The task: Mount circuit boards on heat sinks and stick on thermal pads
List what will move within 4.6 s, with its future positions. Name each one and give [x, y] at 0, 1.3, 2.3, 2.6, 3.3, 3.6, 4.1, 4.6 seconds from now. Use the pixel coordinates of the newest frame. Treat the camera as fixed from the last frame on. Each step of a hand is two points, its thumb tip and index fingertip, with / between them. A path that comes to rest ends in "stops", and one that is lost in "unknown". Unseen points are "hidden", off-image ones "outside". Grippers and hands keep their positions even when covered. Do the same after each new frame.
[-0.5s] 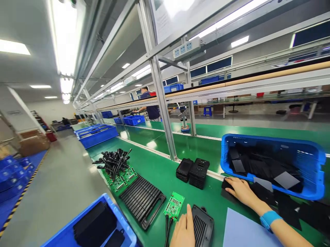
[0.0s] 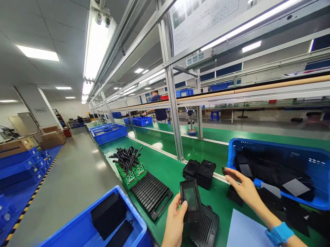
black slotted heat sink housing: [191, 199] [206, 189] [192, 164] [192, 164] [192, 164] [192, 164] [192, 164] hidden
black slotted heat sink housing: [205, 226] [205, 226] [205, 220] [204, 218] [200, 212] [206, 217] [206, 206] [194, 162]
dark square thermal pad: [226, 172] [205, 188] hidden hidden hidden hidden hidden hidden
dark square thermal pad: hidden hidden [234, 188] [234, 188] [210, 193] [206, 213] [207, 208] hidden
left hand: [187, 200]/[187, 191] [205, 203]/[194, 176] [208, 237]/[194, 201] unknown
right hand: [227, 178]/[224, 172] [209, 180]/[210, 185] [231, 197]/[230, 196] [228, 196]/[232, 196] [217, 187]/[212, 184] [211, 205]/[205, 202] [207, 199]/[209, 197] [238, 182]/[235, 181]

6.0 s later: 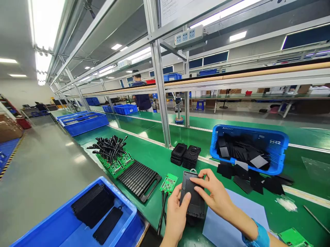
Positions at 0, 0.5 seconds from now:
black slotted heat sink housing: [193, 195] [196, 184]
dark square thermal pad: [193, 191] [196, 183]
left hand: [188, 190]/[188, 183] [196, 199]/[186, 172]
right hand: [196, 186]/[190, 179] [197, 179]/[199, 179]

